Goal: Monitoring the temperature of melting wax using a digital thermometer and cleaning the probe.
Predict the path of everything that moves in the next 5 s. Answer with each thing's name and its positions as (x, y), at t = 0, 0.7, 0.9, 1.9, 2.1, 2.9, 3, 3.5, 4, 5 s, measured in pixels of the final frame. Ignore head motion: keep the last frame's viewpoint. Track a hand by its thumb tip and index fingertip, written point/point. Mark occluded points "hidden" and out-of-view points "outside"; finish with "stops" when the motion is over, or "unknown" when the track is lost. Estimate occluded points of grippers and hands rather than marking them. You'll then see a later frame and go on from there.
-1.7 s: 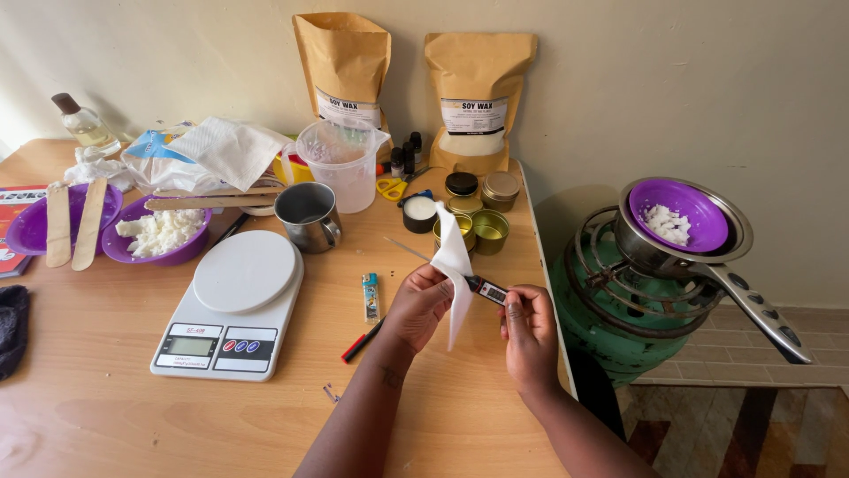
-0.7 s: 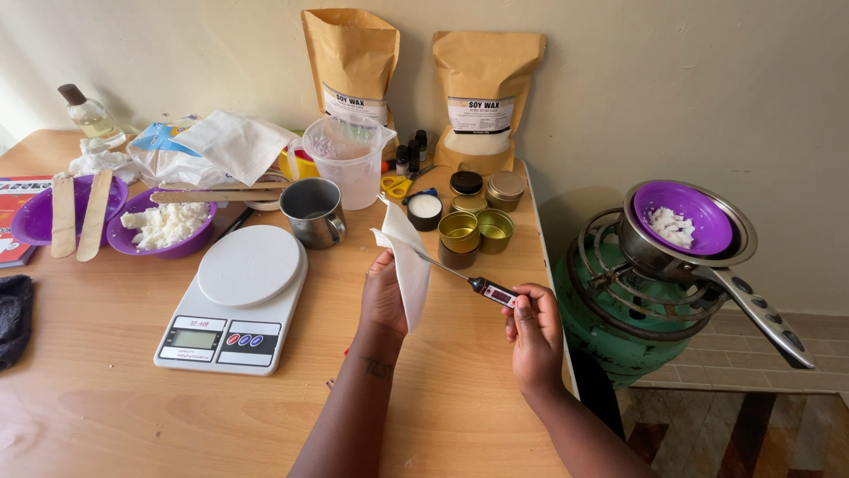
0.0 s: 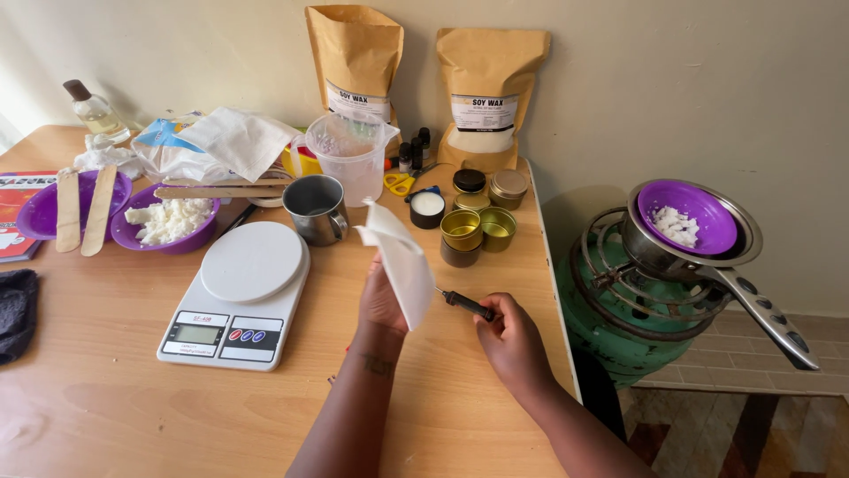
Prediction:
digital probe thermometer: (459, 300) hidden hidden hidden hidden (456, 291) (456, 291) (456, 291) (456, 291) (466, 277)
white paper napkin: (402, 262) (488, 263) (492, 281) (494, 286) (506, 291) (473, 327) (474, 331) (470, 341) (485, 345) (484, 364)
left hand: (394, 249)/(401, 243) (487, 293)/(487, 279) (494, 310)/(492, 297) (454, 268)/(453, 263) (419, 257)/(421, 256) (545, 354)/(540, 328) (554, 368)/(538, 326) (522, 362)/(532, 318) (493, 355)/(471, 310) (446, 280)/(447, 279)
right hand: (478, 321)/(482, 307) (483, 318)/(495, 284) (492, 316)/(497, 313) (526, 288)/(527, 277) (552, 291)/(555, 286) (494, 423)/(493, 414) (498, 424)/(502, 425) (512, 364)/(520, 316) (487, 370)/(492, 323) (530, 302)/(541, 268)

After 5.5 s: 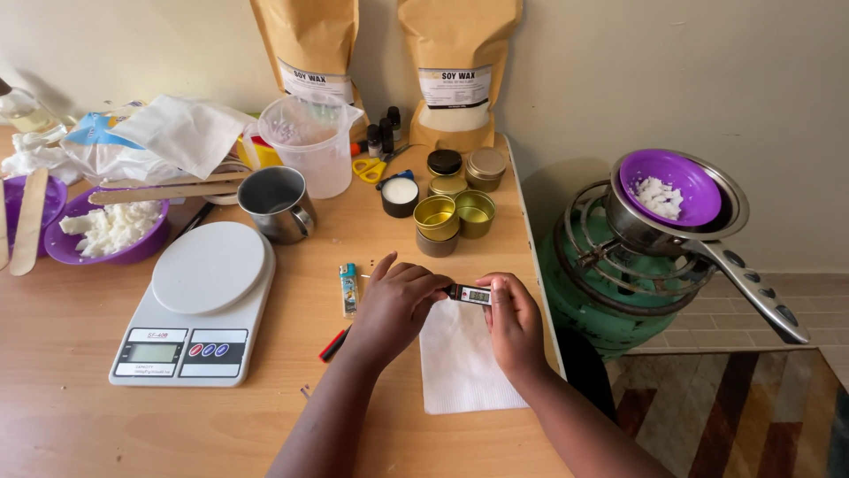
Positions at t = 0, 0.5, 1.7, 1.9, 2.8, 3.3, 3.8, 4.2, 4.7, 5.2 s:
digital probe thermometer: (460, 292) (460, 297) (463, 293) (465, 293) (463, 292) (646, 292) outside (843, 236) (842, 246) outside
left hand: (450, 294)/(445, 287) (457, 307)/(451, 291) (464, 296)/(464, 271) (466, 299)/(463, 280) (458, 300)/(454, 285) (530, 278)/(526, 277) (596, 173)/(595, 176) (652, 180)/(628, 166) (635, 179)/(619, 165) (629, 179)/(619, 165)
right hand: (500, 281)/(476, 282) (468, 289)/(471, 290) (496, 296)/(489, 279) (502, 301)/(500, 278) (497, 299)/(494, 283) (699, 311)/(698, 296) outside outside outside outside

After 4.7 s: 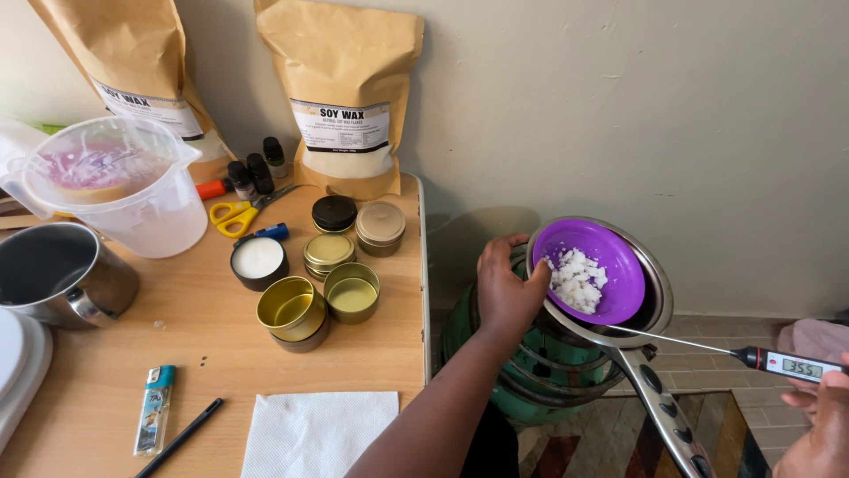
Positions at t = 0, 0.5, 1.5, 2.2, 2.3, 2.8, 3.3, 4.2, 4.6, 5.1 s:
digital probe thermometer: (759, 358) (778, 357) (707, 329) (692, 329) (693, 329) (685, 330) (682, 330) (684, 333) (688, 332) (693, 335)
left hand: (540, 263)/(526, 241) (534, 262)/(526, 241) (539, 269)/(543, 239) (545, 274)/(554, 244) (545, 274)/(554, 244) (544, 273)/(551, 244) (552, 273)/(560, 254) (550, 274)/(559, 260) (543, 280)/(553, 246) (545, 280)/(552, 241)
right hand: (835, 375)/(843, 355) (844, 382)/(829, 365) (757, 331)/(775, 314) (741, 331)/(755, 312) (741, 332)/(755, 312) (734, 332)/(746, 314) (731, 335)/(743, 315) (730, 337)/(743, 318) (738, 338)/(751, 318) (743, 339)/(757, 318)

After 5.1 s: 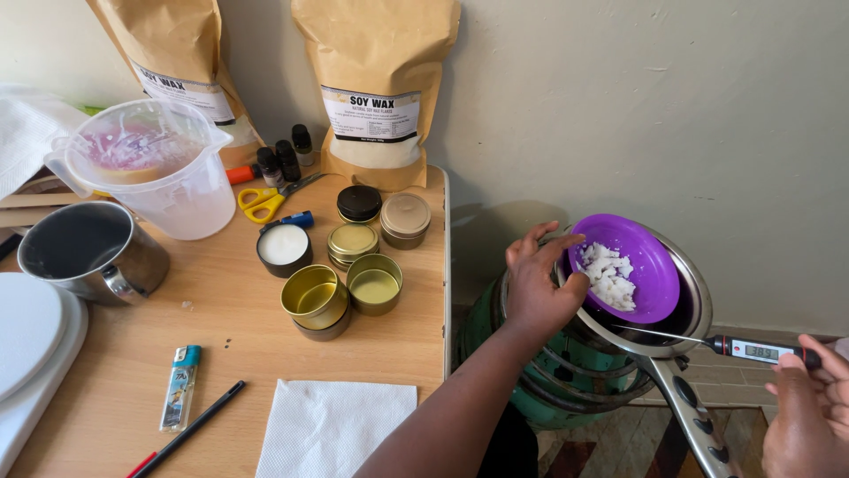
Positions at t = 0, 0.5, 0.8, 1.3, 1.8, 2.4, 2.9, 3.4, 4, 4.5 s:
digital probe thermometer: (731, 347) (730, 345) (730, 344) (737, 346) (740, 348) (747, 350) (739, 350) (732, 349) (738, 358) (811, 404)
left hand: (574, 280)/(584, 239) (573, 269)/(582, 242) (574, 269)/(577, 232) (570, 272)/(582, 261) (582, 276)/(595, 256) (578, 272)/(583, 285) stops
right hand: (789, 354)/(807, 333) (786, 354)/(805, 336) (786, 354)/(806, 338) (797, 359)/(811, 343) (801, 361)/(817, 343) (806, 367)/(820, 348) (798, 364)/(813, 346) (788, 360)/(805, 343) (802, 375)/(817, 355) outside

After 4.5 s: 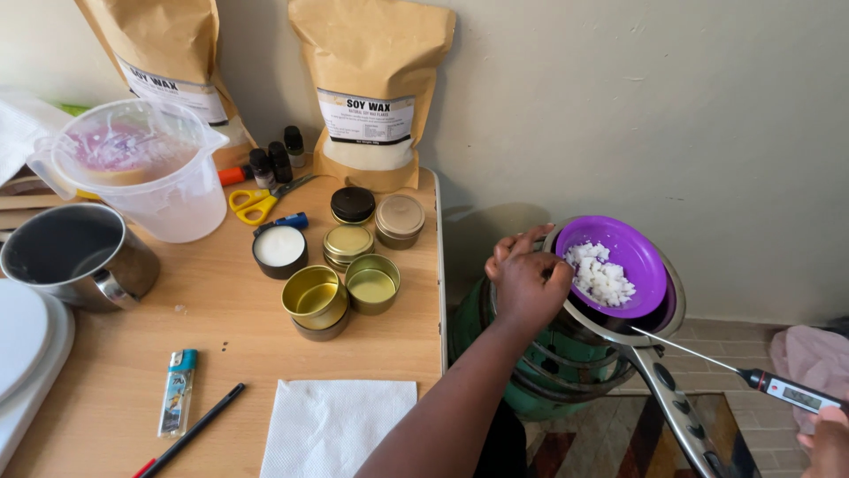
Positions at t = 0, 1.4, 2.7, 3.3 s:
digital probe thermometer: (767, 382) (294, 364) (274, 355) (274, 355)
small purple bowl of wax flakes: (612, 267) (583, 265) (600, 263) (588, 265)
right hand: (827, 408)/(831, 401) (350, 351)/(349, 344) (322, 382)/(318, 376) (299, 392)/(295, 387)

